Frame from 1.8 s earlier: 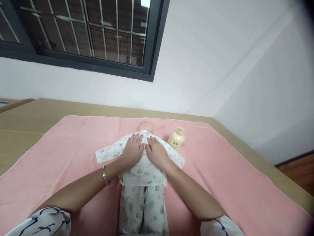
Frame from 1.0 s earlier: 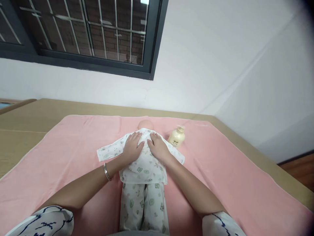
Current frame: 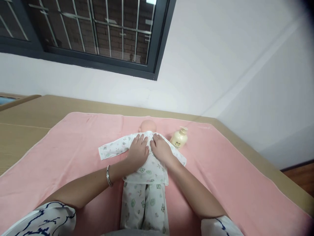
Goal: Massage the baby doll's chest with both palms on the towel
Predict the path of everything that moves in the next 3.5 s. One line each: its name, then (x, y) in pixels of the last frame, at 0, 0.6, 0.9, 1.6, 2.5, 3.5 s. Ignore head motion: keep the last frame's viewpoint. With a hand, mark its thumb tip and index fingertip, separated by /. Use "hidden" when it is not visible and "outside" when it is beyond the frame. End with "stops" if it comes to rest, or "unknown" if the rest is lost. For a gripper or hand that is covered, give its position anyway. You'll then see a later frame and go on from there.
right hand: (152, 141)/(152, 135) (150, 141)/(149, 135) (150, 142)/(151, 134) (149, 146)/(148, 139) (151, 142)/(148, 130) (149, 142)/(147, 132)

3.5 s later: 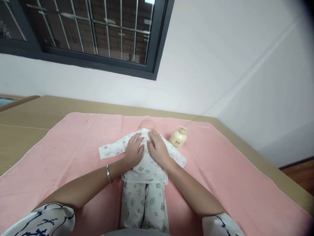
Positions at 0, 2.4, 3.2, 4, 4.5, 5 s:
left hand: (142, 144)/(145, 138) (154, 148)/(159, 143) (142, 140)/(144, 133) (142, 140)/(144, 134) (143, 140)/(144, 133) (145, 144)/(147, 136)
right hand: (149, 141)/(147, 132) (136, 176)/(131, 153) (146, 144)/(144, 134) (144, 147)/(141, 138) (149, 144)/(150, 136) (150, 140)/(150, 133)

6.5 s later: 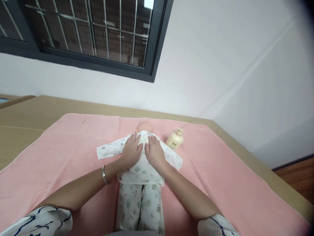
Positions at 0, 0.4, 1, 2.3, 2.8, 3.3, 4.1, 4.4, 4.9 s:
left hand: (141, 143)/(140, 135) (142, 144)/(141, 135) (143, 149)/(144, 140) (141, 145)/(140, 136) (143, 146)/(143, 137) (142, 147)/(143, 137) (144, 147)/(143, 138) (143, 149)/(143, 139) (141, 147)/(143, 138)

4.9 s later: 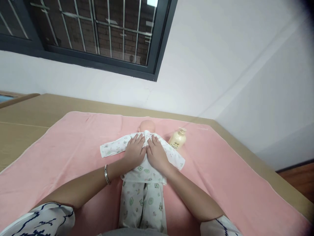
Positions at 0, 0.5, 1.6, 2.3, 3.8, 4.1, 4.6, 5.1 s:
left hand: (144, 146)/(145, 137) (144, 145)/(144, 136) (140, 142)/(143, 136) (142, 144)/(145, 137) (136, 172)/(130, 178) (134, 176)/(134, 180) (131, 190)/(128, 193) (169, 149)/(175, 152)
right hand: (148, 145)/(147, 138) (150, 142)/(148, 136) (147, 143)/(147, 132) (150, 146)/(149, 135) (160, 171)/(160, 175) (157, 176)/(157, 179) (154, 190)/(153, 183) (178, 137)/(175, 130)

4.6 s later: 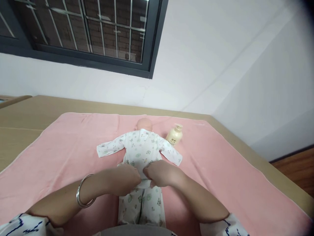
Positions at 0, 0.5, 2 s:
left hand: (129, 187)/(126, 191) (164, 145)/(171, 148) unknown
right hand: (152, 186)/(151, 179) (173, 133)/(171, 127) (133, 176)/(143, 149)

